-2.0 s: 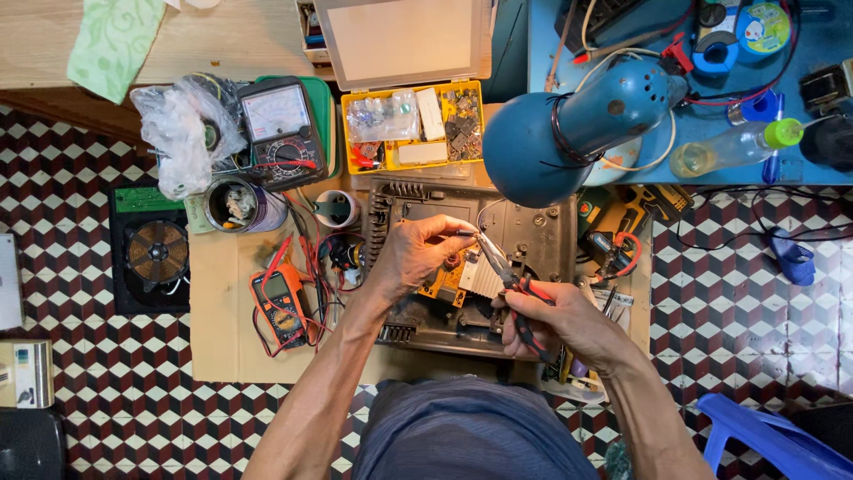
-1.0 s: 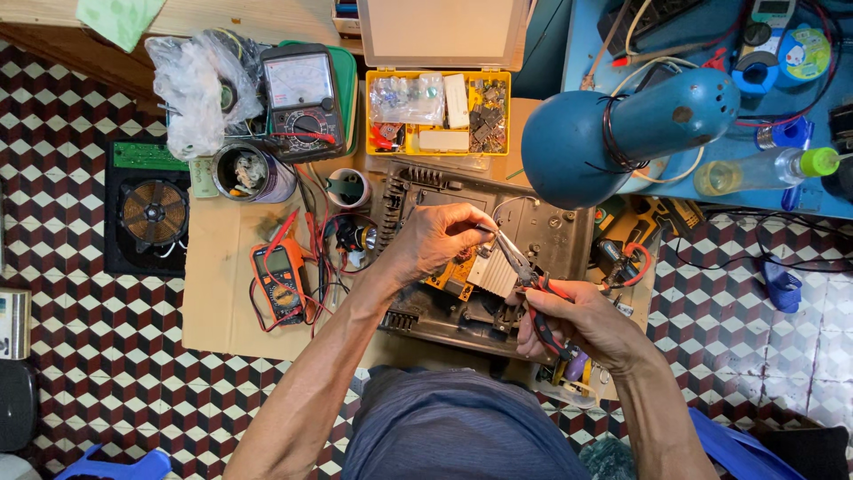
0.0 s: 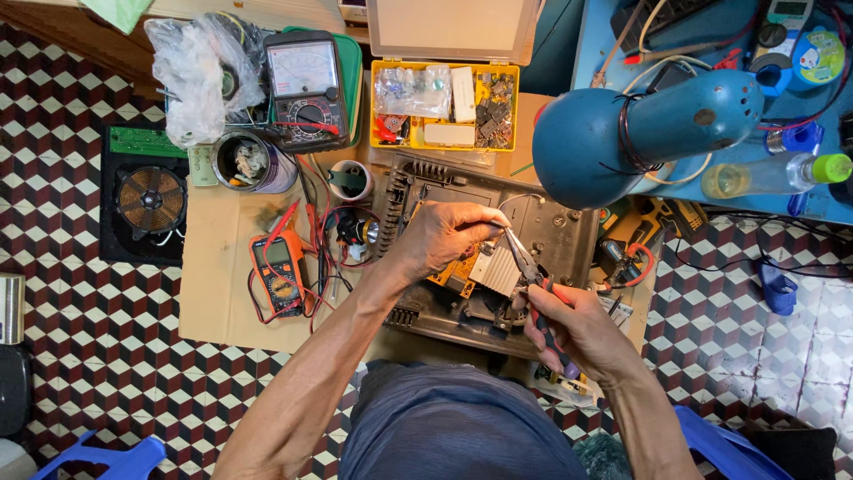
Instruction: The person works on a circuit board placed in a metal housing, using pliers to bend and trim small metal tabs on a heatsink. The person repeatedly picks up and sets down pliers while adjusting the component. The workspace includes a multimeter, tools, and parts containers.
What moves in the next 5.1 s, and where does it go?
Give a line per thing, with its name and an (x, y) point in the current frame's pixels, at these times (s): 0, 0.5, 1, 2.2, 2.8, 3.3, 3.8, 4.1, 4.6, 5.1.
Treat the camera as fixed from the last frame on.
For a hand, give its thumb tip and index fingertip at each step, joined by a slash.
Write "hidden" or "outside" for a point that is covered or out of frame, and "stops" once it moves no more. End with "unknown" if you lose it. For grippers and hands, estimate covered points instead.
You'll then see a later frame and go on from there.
left hand: (493, 234)/(504, 225) (507, 228)/(514, 214) (506, 225)/(511, 208) stops
right hand: (535, 288)/(519, 307) (532, 283)/(511, 302) (529, 286)/(507, 295) (528, 283)/(505, 296) (527, 283)/(506, 288) (533, 291)/(507, 292) (530, 287)/(506, 292) (532, 286)/(507, 293) (522, 281)/(500, 293) (521, 279)/(496, 293)

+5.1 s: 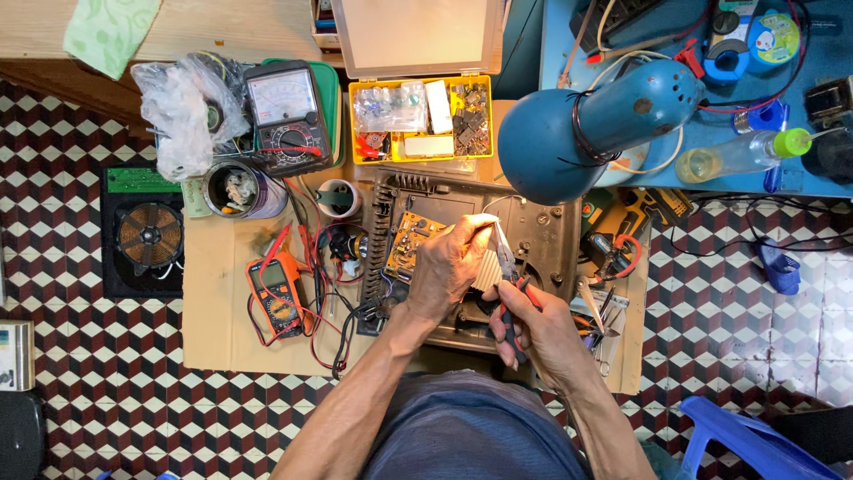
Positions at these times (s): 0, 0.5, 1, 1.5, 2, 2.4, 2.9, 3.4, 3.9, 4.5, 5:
red and black needle-nose pliers: (510, 279) (528, 273) (526, 270) (525, 274) (526, 274) (526, 277) (518, 273) (530, 281) (514, 283) (515, 278) (517, 276)
left hand: (487, 231)/(489, 217) (473, 227)/(480, 207) (469, 225)/(475, 204) (472, 230)/(478, 206) (477, 230)/(482, 211) (478, 232)/(483, 214) (477, 239)/(479, 218) (467, 230)/(463, 221) (478, 235)/(479, 223) stops
right hand: (508, 285)/(487, 300) (523, 286)/(514, 297) (522, 286)/(522, 264) (520, 291)/(518, 273) (522, 291)/(520, 267) (523, 293)/(518, 269) (530, 290)/(527, 270) (532, 299)/(538, 280) (510, 294)/(505, 316) (511, 285)/(503, 305) (512, 284)/(508, 310)

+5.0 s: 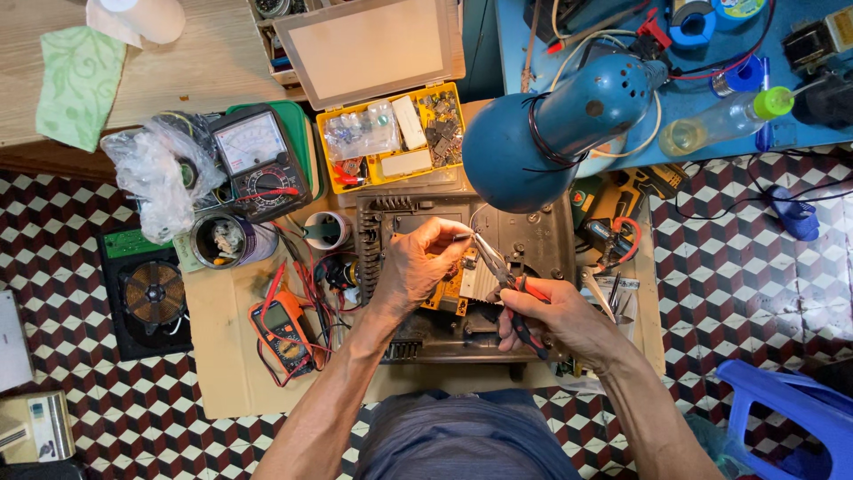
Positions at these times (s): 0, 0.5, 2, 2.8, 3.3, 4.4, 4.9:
small black component with metal legs: (462, 236) (461, 240) (451, 239) (480, 230) (478, 223) (467, 221) (467, 225)
left hand: (466, 244)/(465, 232) (466, 246)/(467, 236) (455, 246)/(460, 236) (482, 237)/(484, 222) (482, 232)/(481, 220) (470, 230)/(468, 217) (470, 233)/(468, 220)
right hand: (506, 291)/(507, 318) (510, 293)/(494, 307) (505, 295)/(489, 308) (517, 286)/(502, 305) (509, 284)/(495, 301) (504, 296)/(482, 299) (503, 288)/(480, 295)

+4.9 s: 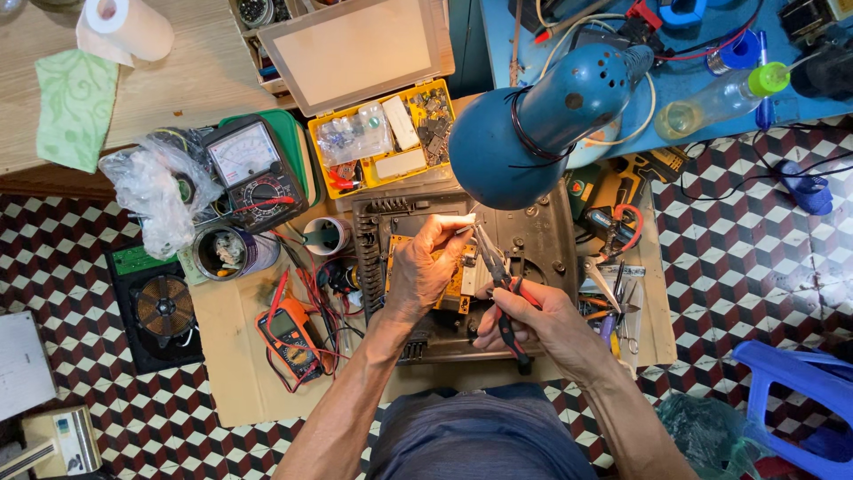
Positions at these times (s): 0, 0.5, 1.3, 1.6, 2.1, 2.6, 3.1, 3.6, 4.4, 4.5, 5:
small black component with metal legs: (464, 227) (466, 229) (464, 234) (463, 234) (454, 218) (455, 225) (453, 240) (449, 243) (462, 227) stops
left hand: (468, 234)/(465, 221) (469, 235)/(468, 222) (470, 240)/(470, 226) (467, 240)/(469, 228) (455, 226)/(464, 213) (456, 234)/(466, 214) (446, 242)/(465, 240) (443, 244)/(461, 244) (452, 230)/(464, 219) stops
right hand: (503, 289)/(482, 296) (503, 288)/(484, 297) (504, 290)/(489, 308) (503, 293)/(485, 301) (507, 286)/(502, 287) (511, 292)/(501, 306) (508, 294)/(504, 312) (504, 297)/(502, 318) (502, 293)/(495, 312) stops

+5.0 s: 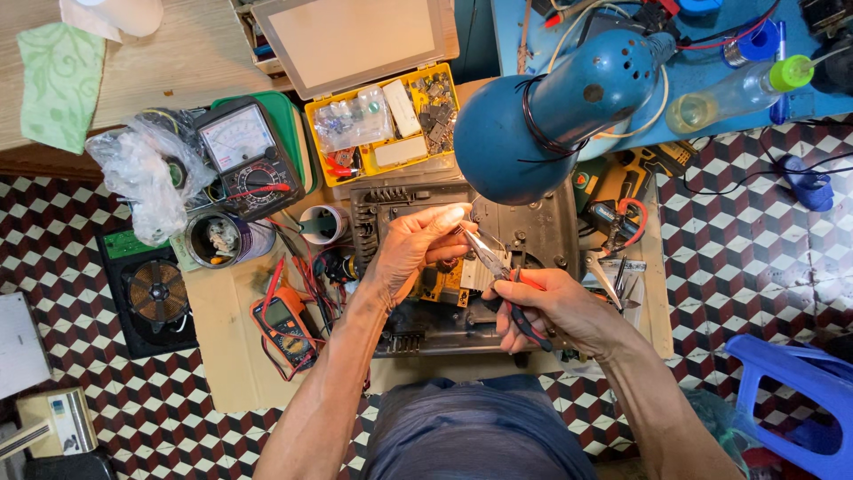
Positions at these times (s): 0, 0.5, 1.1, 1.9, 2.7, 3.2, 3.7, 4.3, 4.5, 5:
red and black needle-nose pliers: (505, 273) (506, 273) (517, 277) (524, 282) (514, 275) (511, 271) stops
small black component with metal legs: (465, 219) (467, 216) (480, 211) (487, 212) (481, 209) (466, 219) (476, 220) stops
left hand: (453, 217)/(468, 209) (454, 216)/(468, 209) (469, 216)/(483, 205) (470, 218)/(484, 205) (467, 218)/(478, 210) (472, 227)/(475, 211) stops
right hand: (504, 282)/(491, 299) (504, 280)/(493, 301) (533, 277)/(508, 299) (544, 286)/(516, 306) (531, 275)/(511, 299) (512, 279)/(502, 302) (514, 276)/(499, 297) stops

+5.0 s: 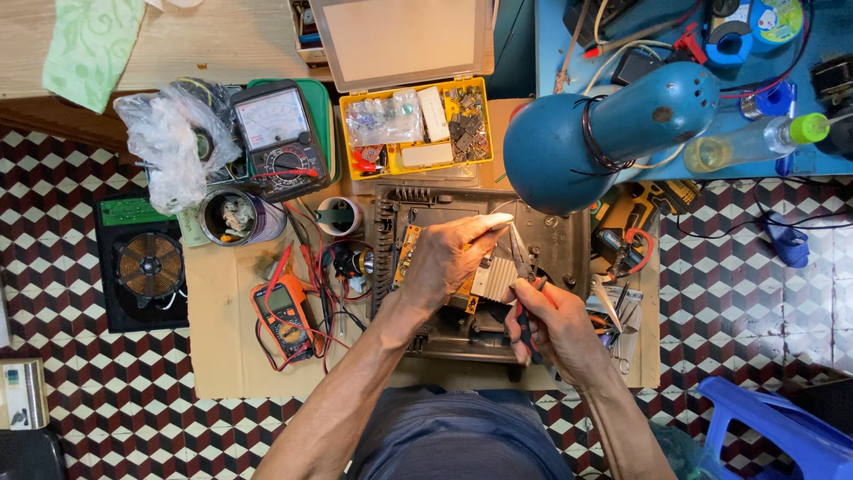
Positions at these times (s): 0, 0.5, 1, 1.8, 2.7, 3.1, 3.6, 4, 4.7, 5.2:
small black component with metal legs: (500, 224) (480, 229) (484, 230) (477, 231) (478, 230) (482, 231) stops
left hand: (500, 236)/(506, 213) (481, 238)/(486, 222) (487, 240)/(493, 227) (485, 234)/(481, 227) (485, 233)/(481, 224) (487, 235)/(487, 225) (490, 242)/(491, 232) stops
right hand: (528, 285)/(509, 302) (515, 294)/(512, 306) (531, 287)/(522, 312) (518, 288)/(496, 302) (513, 286)/(490, 297) (517, 286)/(497, 302) (520, 292)/(503, 312) (521, 297)/(497, 308) stops

